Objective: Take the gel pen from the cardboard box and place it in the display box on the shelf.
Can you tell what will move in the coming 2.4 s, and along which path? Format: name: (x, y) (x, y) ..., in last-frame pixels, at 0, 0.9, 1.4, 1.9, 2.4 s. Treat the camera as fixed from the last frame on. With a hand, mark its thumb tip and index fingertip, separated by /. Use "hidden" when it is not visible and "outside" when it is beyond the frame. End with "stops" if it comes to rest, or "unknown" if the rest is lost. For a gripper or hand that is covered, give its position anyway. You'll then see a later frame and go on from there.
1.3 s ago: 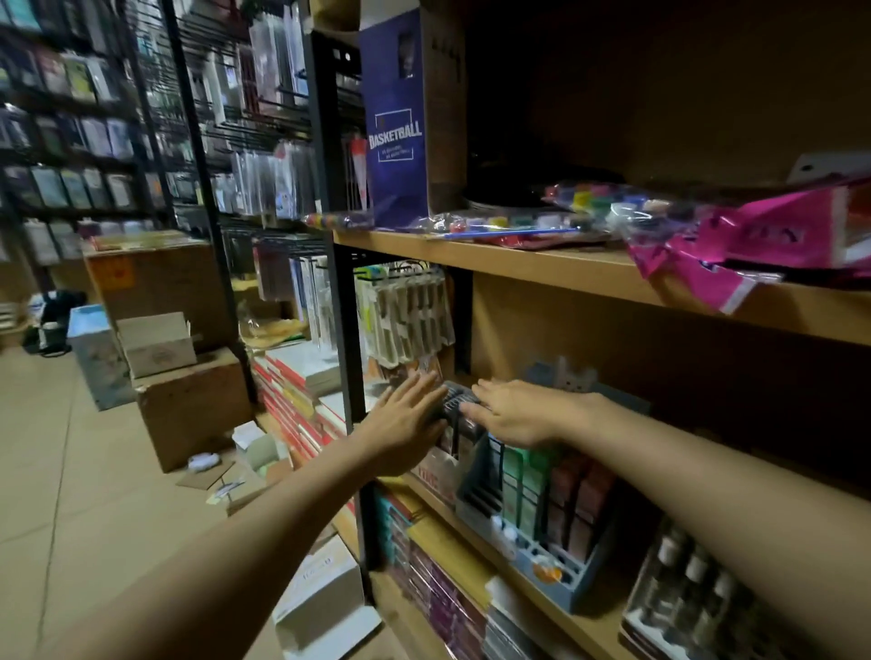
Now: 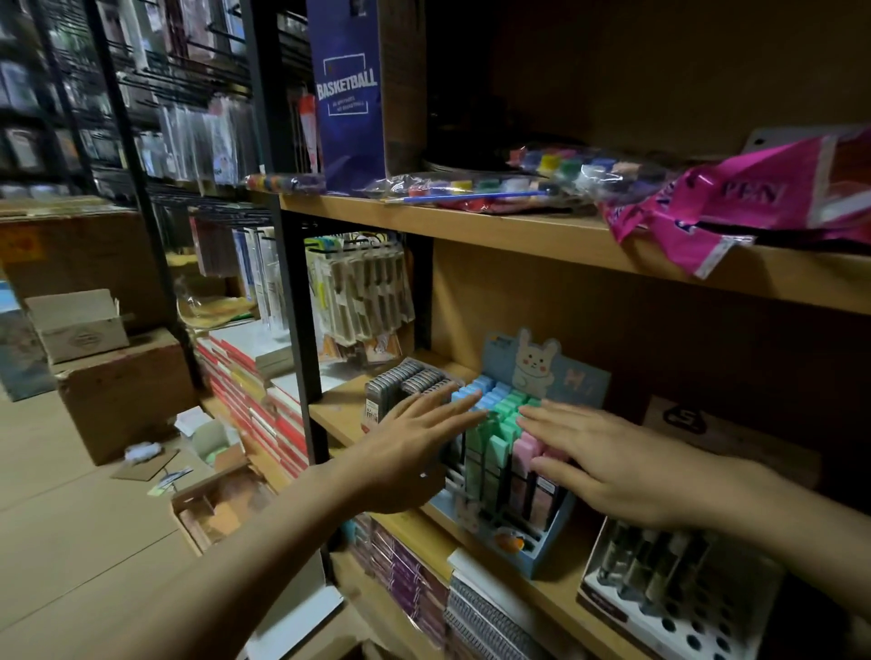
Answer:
left hand: (443, 465)/(489, 402) (501, 420)/(518, 389) (559, 482)/(575, 418) (579, 517)/(579, 422) (564, 497)/(588, 409)
right hand: (529, 460)/(508, 403) (517, 434)/(522, 395) (672, 566)/(644, 456) (675, 565)/(668, 468) (658, 571)/(646, 453)

